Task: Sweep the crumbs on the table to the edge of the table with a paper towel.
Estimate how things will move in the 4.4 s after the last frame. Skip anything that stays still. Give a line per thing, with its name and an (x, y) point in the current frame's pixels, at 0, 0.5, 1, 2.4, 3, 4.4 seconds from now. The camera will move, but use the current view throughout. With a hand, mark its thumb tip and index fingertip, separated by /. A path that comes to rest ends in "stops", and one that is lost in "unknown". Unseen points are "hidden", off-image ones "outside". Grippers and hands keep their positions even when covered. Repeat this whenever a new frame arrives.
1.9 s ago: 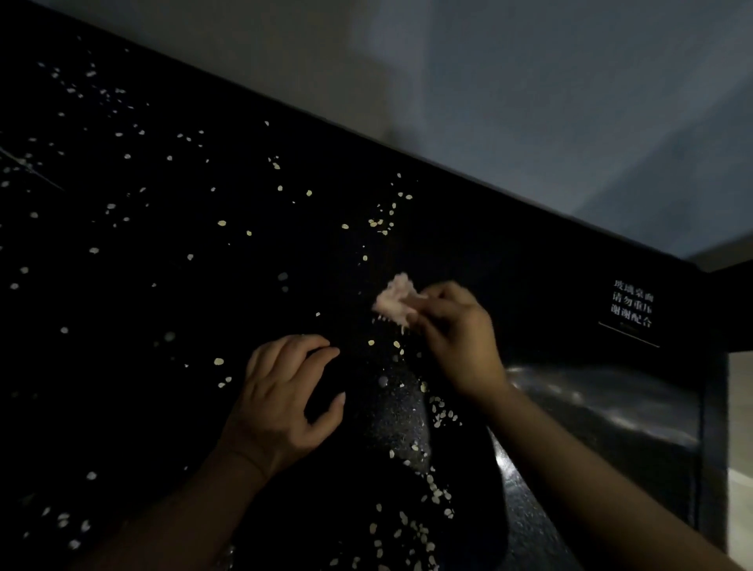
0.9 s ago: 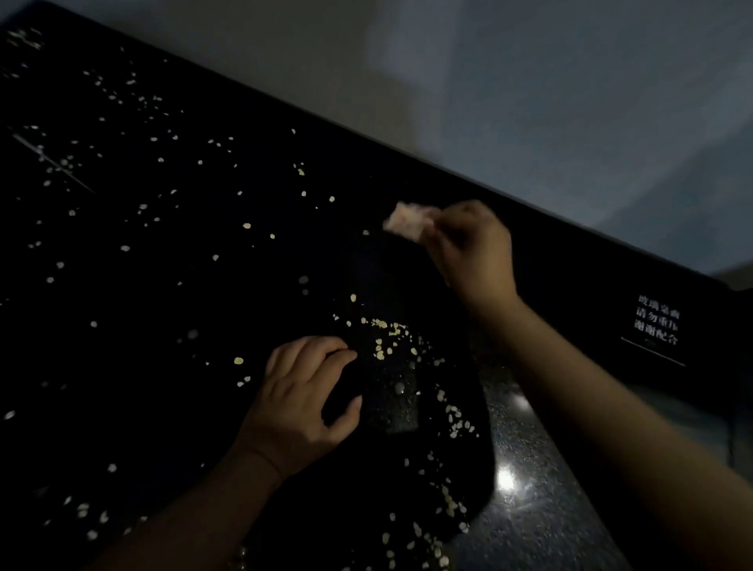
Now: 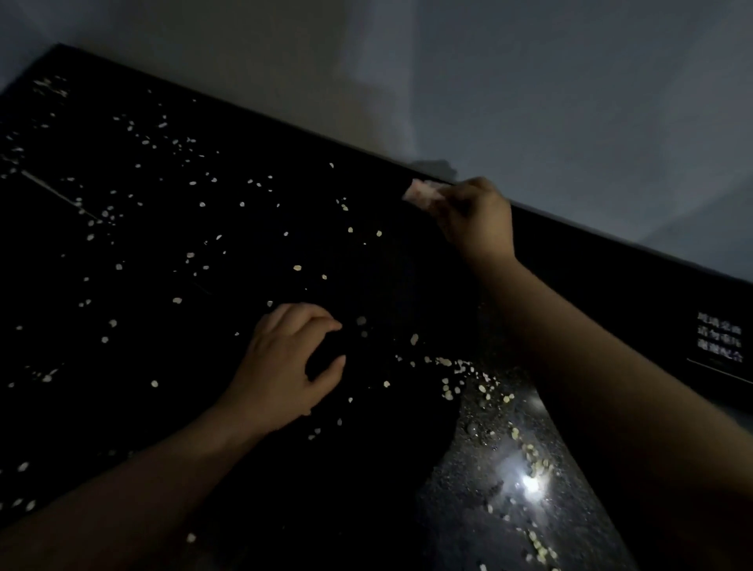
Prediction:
crumpled paper towel: (424, 194) (399, 284) (382, 264) (360, 353) (328, 272) (328, 120)
left hand: (344, 355)/(339, 328) (339, 349)/(337, 324) (340, 349)/(338, 323) (213, 428)/(214, 365) (156, 378)/(200, 297) (199, 314)/(191, 252)
right hand: (431, 198)/(439, 201) (419, 287)/(412, 279) (395, 277)/(392, 269) (377, 362)/(376, 343) (338, 274)/(346, 262) (329, 130)/(344, 130)

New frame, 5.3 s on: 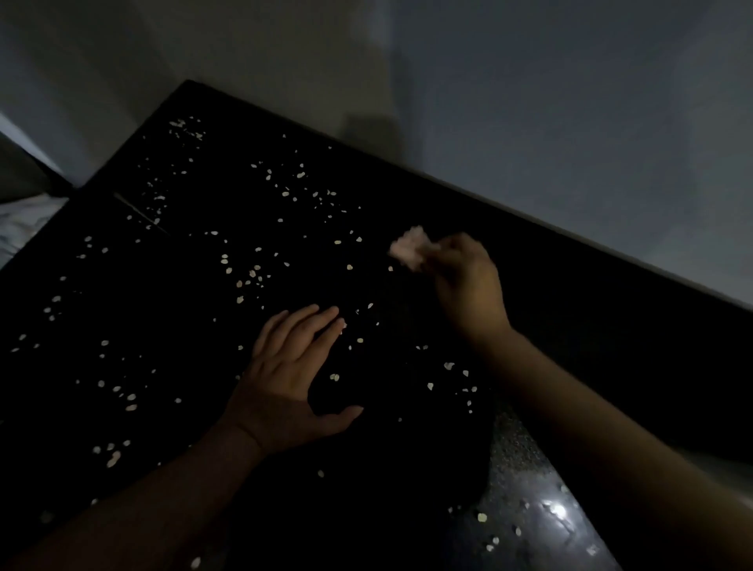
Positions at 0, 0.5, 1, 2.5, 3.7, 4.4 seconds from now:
crumpled paper towel: (412, 248) (420, 180) (383, 223) (322, 174) (263, 222) (227, 194)
scattered pale crumbs: (259, 271) (259, 271) (259, 271) (259, 271) (290, 284) (298, 287)
left hand: (363, 401)/(343, 320) (361, 400)/(343, 319) (311, 368)/(312, 317) (222, 335)/(213, 274) (223, 333)/(214, 274) (199, 315)/(209, 274)
right hand: (425, 265)/(418, 254) (421, 184)/(433, 188) (383, 219)/(390, 212) (333, 174)/(331, 184) (279, 236)/(269, 226) (240, 200)/(238, 193)

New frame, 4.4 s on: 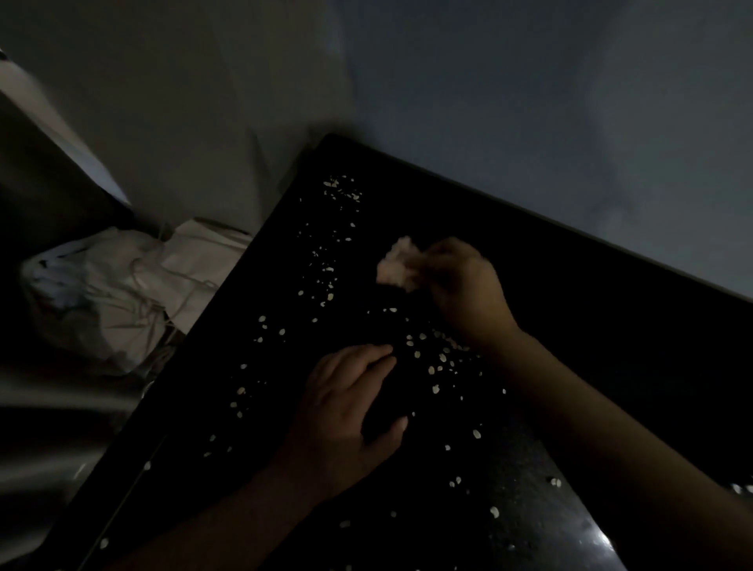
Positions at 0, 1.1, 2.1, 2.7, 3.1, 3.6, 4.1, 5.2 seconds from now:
crumpled paper towel: (400, 265) (355, 169) (300, 228) (287, 196) (335, 153) (311, 157) (299, 260) (335, 148)
left hand: (409, 415)/(398, 360) (272, 303)/(273, 277) (273, 297)/(261, 262) (273, 297)/(262, 264) (215, 314)/(216, 284) (214, 316)/(218, 301) (215, 313)/(218, 302) (218, 309)/(219, 303)
right hand: (417, 273)/(409, 263) (344, 178)/(356, 178) (312, 236)/(304, 226) (292, 205)/(289, 191) (335, 157)/(341, 154) (308, 149)/(321, 180) (318, 257)/(310, 248) (334, 143)/(337, 142)

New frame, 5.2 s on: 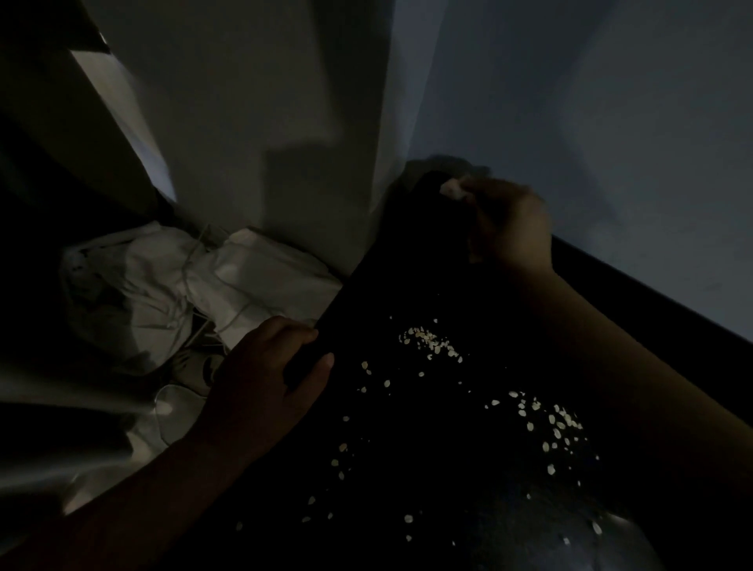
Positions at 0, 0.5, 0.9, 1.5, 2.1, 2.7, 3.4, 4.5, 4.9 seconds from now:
crumpled paper towel: (455, 191) (448, 247) (436, 181) (440, 196) (383, 269) (353, 363) (315, 434) outside (257, 363)
left hand: (331, 353)/(318, 340) (329, 352)/(319, 345) (330, 354)/(319, 340) (331, 352)/(318, 341) (306, 380)/(307, 351) (246, 442)/(253, 402) (199, 510)/(211, 488) outside outside
right hand: (459, 187)/(455, 184) (458, 249)/(449, 243) (441, 191)/(437, 183) (447, 195)/(436, 191) (405, 261)/(385, 257) (371, 351)/(350, 352) (332, 419)/(305, 432) outside (273, 374)/(247, 366)

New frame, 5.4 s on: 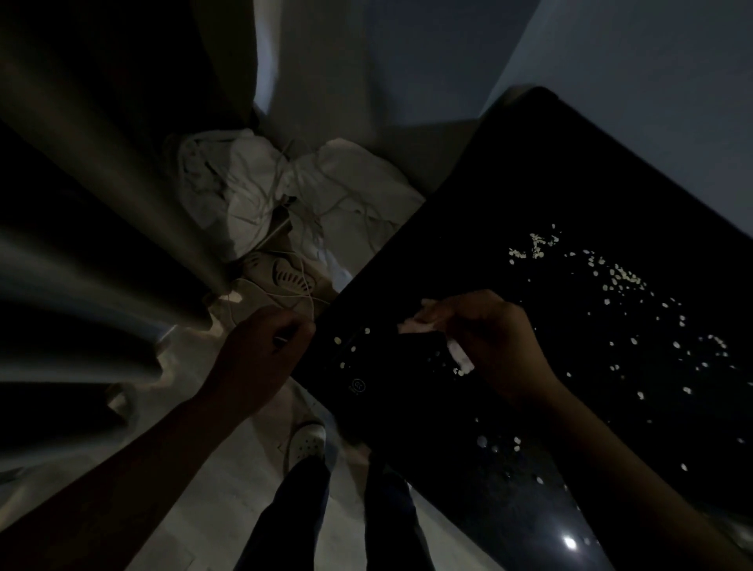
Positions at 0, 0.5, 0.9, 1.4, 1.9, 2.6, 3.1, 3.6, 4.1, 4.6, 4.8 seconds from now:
crumpled paper towel: (421, 323) (430, 239) (442, 259) (405, 311) (412, 278) (298, 331) (419, 326) (354, 323) (391, 215) (486, 243) (460, 234)
left hand: (307, 323)/(310, 324) (309, 323)/(310, 324) (310, 321)/(309, 322) (318, 315)/(310, 320) (308, 319)/(309, 323) (227, 350)/(233, 343) (266, 335)/(266, 341) (261, 327)/(261, 330) (287, 313)/(288, 314) (325, 284)/(324, 291) (360, 277)/(358, 273)
right hand: (431, 312)/(421, 324) (437, 260)/(423, 240) (457, 268)/(444, 250) (418, 303)/(401, 301) (423, 288)/(412, 272) (311, 347)/(314, 328) (427, 326)/(429, 318) (361, 344)/(358, 322) (394, 219)/(392, 202) (491, 249)/(489, 232) (465, 242)/(459, 227)

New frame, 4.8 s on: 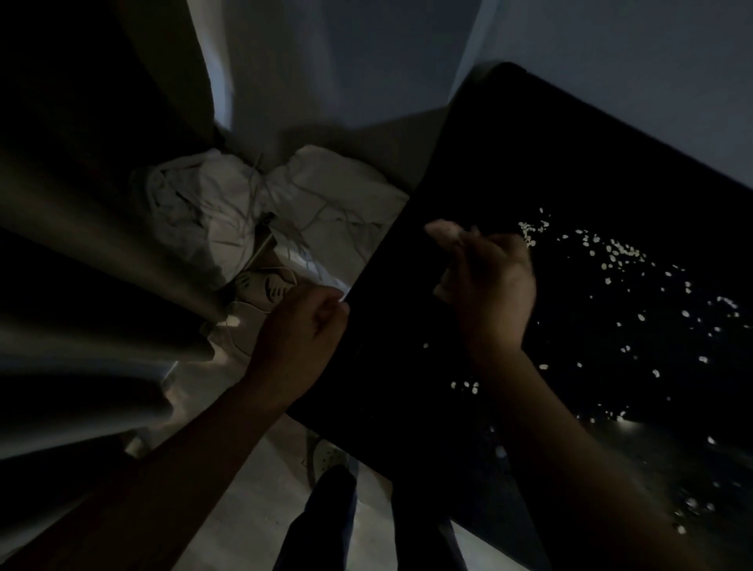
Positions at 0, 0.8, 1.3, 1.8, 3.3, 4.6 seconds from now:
crumpled paper towel: (446, 241) (462, 253) (418, 263) (426, 253) (432, 244) (428, 268)
left hand: (348, 304)/(346, 298) (372, 297)/(362, 281) stops
right hand: (453, 249)/(443, 234) (468, 228)/(465, 259) (420, 234)/(430, 254) (429, 222)/(442, 231) (440, 204)/(450, 217) (425, 263)/(419, 252)

